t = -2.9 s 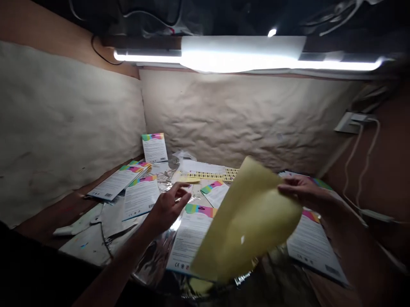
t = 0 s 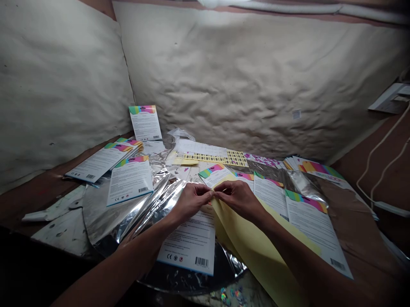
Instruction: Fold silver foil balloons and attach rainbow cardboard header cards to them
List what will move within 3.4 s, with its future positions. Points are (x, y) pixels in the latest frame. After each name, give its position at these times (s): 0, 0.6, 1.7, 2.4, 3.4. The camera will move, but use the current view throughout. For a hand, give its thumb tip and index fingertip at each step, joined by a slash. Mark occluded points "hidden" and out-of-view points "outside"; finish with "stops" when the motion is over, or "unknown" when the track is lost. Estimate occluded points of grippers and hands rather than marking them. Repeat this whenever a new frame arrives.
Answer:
yellow sticker backing sheet: (263, 247) (170, 147) (192, 161) (214, 170) (203, 166)
rainbow cardboard header card: (217, 177) (217, 177) (222, 189) (229, 222) (229, 222)
left hand: (216, 193)/(217, 196) (175, 162)/(171, 161) (183, 165)/(181, 164) (204, 181)/(204, 180) (205, 179)/(205, 179)
right hand: (214, 193)/(212, 194) (204, 198)/(201, 202) (223, 205)/(222, 192) (208, 183)/(201, 183) (205, 183)/(202, 181)

